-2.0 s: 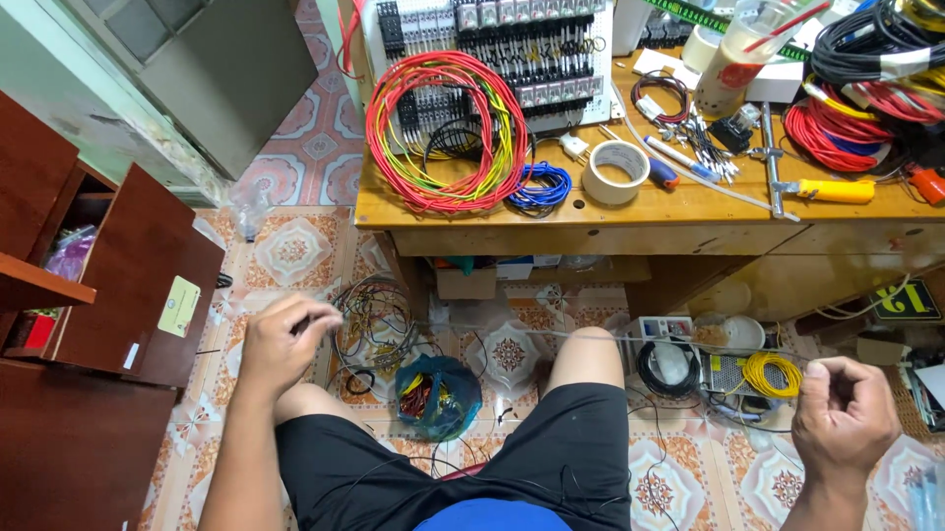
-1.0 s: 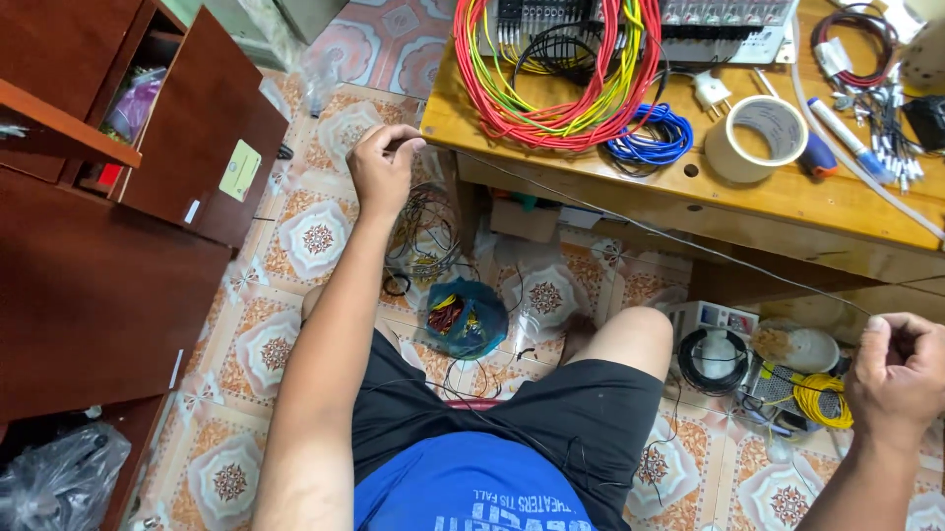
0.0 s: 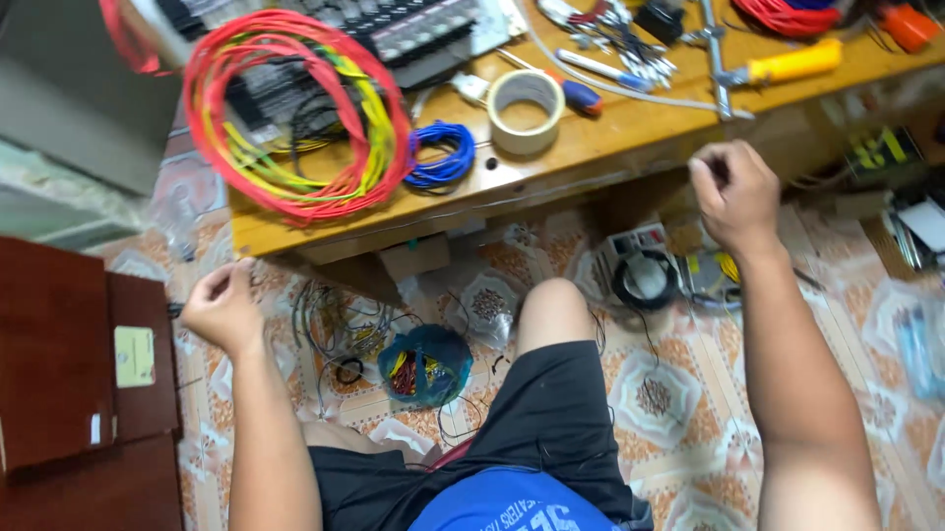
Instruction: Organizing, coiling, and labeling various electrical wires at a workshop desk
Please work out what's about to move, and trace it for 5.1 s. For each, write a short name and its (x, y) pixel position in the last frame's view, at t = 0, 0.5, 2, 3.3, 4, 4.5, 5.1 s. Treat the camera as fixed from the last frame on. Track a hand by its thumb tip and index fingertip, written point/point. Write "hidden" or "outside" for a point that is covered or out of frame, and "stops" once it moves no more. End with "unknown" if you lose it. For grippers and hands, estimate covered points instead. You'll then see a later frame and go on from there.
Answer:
thin black wire: (480, 211) (482, 196) (453, 424) (535, 249) (533, 248) (535, 248) (529, 243)
roll of masking tape: (524, 111) (524, 111) (524, 111) (567, 119) (541, 103) (544, 108) (552, 104)
white and blue marker pen: (602, 69) (602, 69) (602, 69) (602, 69) (602, 69) (600, 71) (612, 13)
left hand: (246, 259)/(236, 266) (247, 258)/(236, 269) (465, 403)/(467, 399) (549, 152)/(545, 130) (541, 149)/(540, 136) (541, 140)/(534, 132) (547, 137)/(540, 124)
right hand: (697, 159)/(700, 162) (683, 135)/(686, 137) (462, 411)/(470, 405) (561, 170)/(562, 151) (551, 156)/(555, 126) (621, 77)/(615, 56) (626, 40)/(618, 13)

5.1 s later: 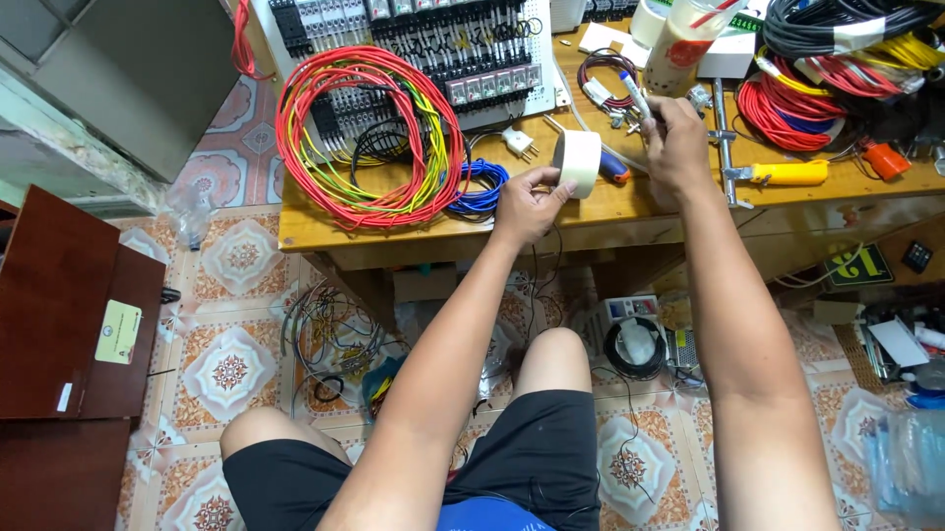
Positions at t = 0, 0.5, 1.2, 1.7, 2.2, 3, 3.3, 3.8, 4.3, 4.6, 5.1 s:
white and blue marker pen: (638, 100) (666, 99) (647, 118) (669, 90) (665, 89) (628, 190) (616, 194) stops
right hand: (649, 122)/(645, 100) (661, 113)/(658, 102) (646, 137)/(648, 123) (668, 100)/(658, 98) (661, 94)/(658, 93) (603, 170)/(612, 167) (596, 172)/(606, 173) (589, 173)/(598, 176) stops

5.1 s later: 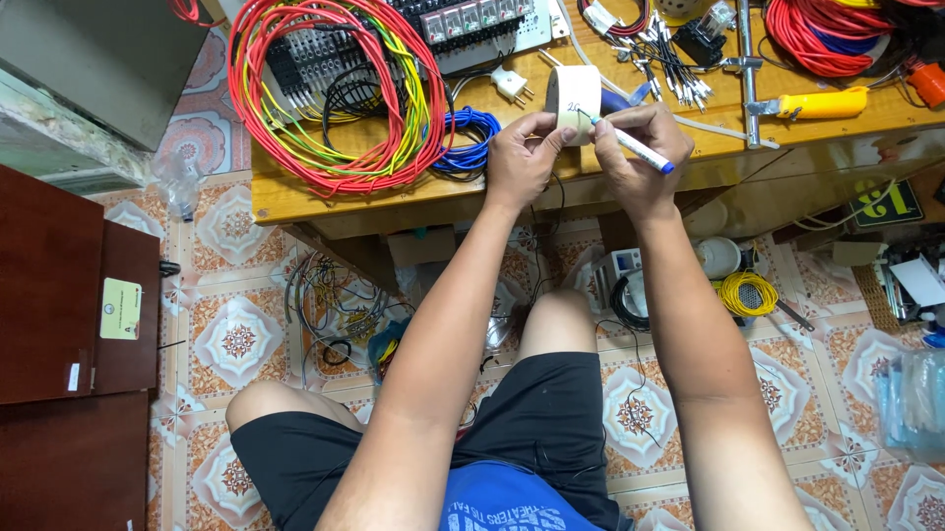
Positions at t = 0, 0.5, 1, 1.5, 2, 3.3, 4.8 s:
white and blue marker pen: (633, 145) (641, 149) (644, 148) (716, 126) (723, 80) (696, 64) (661, 57)
right hand: (601, 122)/(611, 126) (611, 121)/(620, 128) (611, 124)/(621, 129) (686, 89)/(699, 98) (711, 63)/(705, 78) (681, 50)/(681, 67) (641, 55)/(656, 58)

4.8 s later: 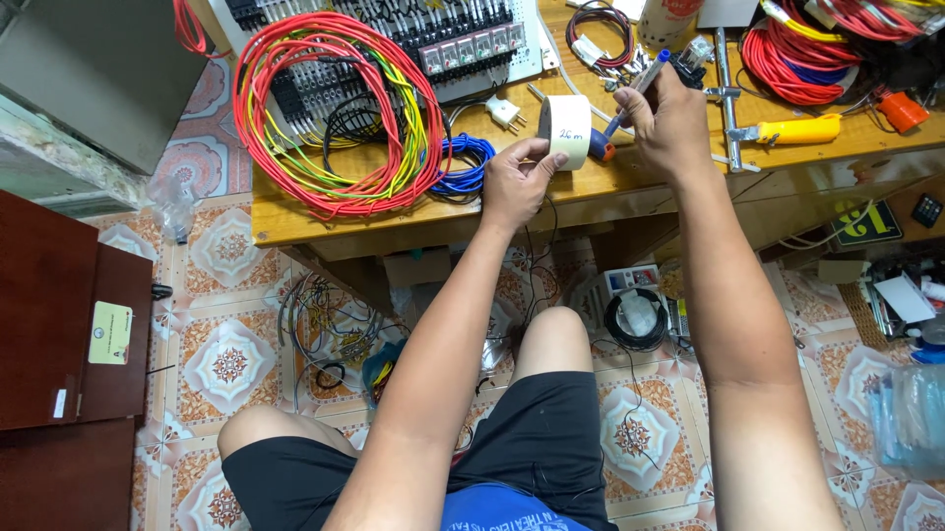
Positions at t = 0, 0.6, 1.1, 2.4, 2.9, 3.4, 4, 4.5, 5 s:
thin black wire: (536, 260) (537, 262) (536, 259) (534, 260) (531, 261) (533, 263) (530, 307) (487, 340) (504, 376)
roll of masking tape: (565, 131) (566, 131) (566, 130) (563, 133) (559, 132) (569, 119) (549, 170) stops
white and blue marker pen: (639, 89) (628, 98) (622, 101) (610, 112) (622, 107) (637, 138) stops
left hand: (563, 157)/(555, 146) (564, 155)/(555, 147) (563, 157)/(554, 146) (559, 150)/(554, 144) (560, 149)/(555, 143) (562, 149)/(547, 134) (500, 279)/(512, 251) (380, 401)/(399, 402) (320, 455)/(341, 458)
right hand: (620, 86)/(634, 89) (610, 98)/(625, 98) (607, 103)/(612, 103) (594, 143)/(601, 127) (608, 131)/(622, 113) (592, 142)/(590, 111) (522, 264)/(516, 239) (725, 216)/(725, 222) (867, 233)/(860, 241)

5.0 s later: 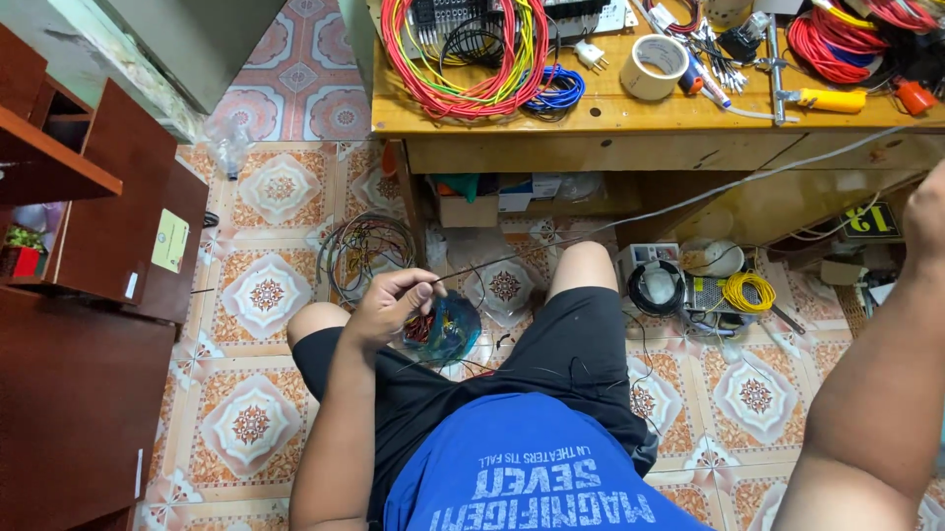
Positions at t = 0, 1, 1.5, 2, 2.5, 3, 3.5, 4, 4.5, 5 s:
thin black wire: (591, 232) (528, 233) (507, 289) (534, 239) (529, 220) (527, 207) (535, 186) (475, 206) (535, 257) (528, 253)
left hand: (431, 278)/(445, 286) (388, 260)/(398, 269) (513, 207)/(521, 211) (522, 229)/(535, 247) (518, 217)/(528, 239) (522, 206)/(521, 240) (466, 191)/(480, 209) (430, 183)/(439, 200) (518, 228)/(525, 250) (516, 224)/(521, 248)
right hand: (902, 126)/(894, 138) (694, 241)/(698, 241) (544, 286)/(542, 296) (540, 232)/(550, 231) (542, 209)/(540, 207) (538, 199)/(536, 196) (625, 181)/(624, 171) (691, 253)/(693, 255) (544, 280)/(550, 287) (538, 223)/(544, 206)

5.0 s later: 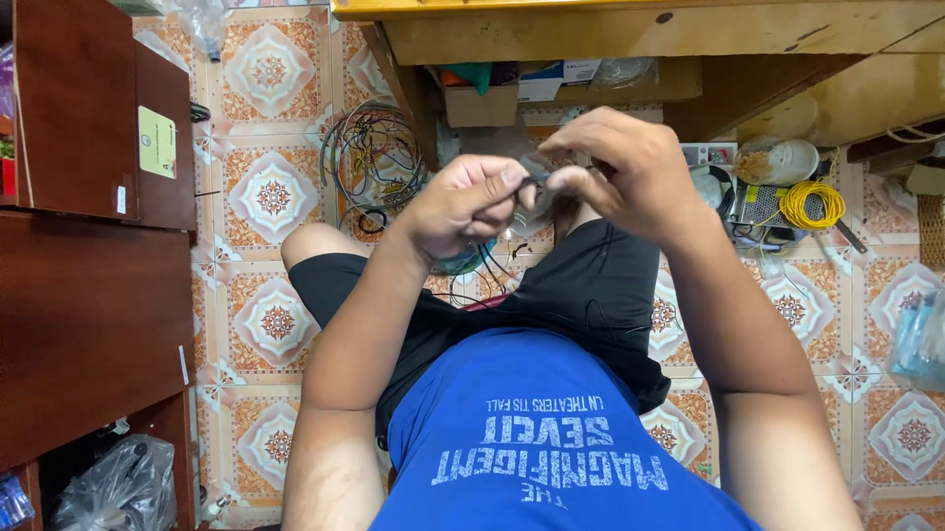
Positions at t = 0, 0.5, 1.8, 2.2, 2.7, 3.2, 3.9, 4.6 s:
thin black wire: (529, 214) (549, 202) (489, 124) (540, 202) (569, 234) (547, 164) (506, 201) (517, 183)
left hand: (517, 171)/(522, 204) (513, 150)/(523, 178) (419, 101)/(439, 127) (520, 163)/(534, 187) (524, 181)/(531, 212) (466, 123)/(495, 147) (447, 152)/(454, 173) (490, 162)/(502, 184)
right hand: (543, 179)/(553, 151) (555, 112)/(560, 120) (685, 230)/(685, 231) (566, 256)/(581, 257) (583, 158)/(609, 154) (608, 160)/(621, 195) (763, 107)/(767, 100) (566, 274)/(581, 279)

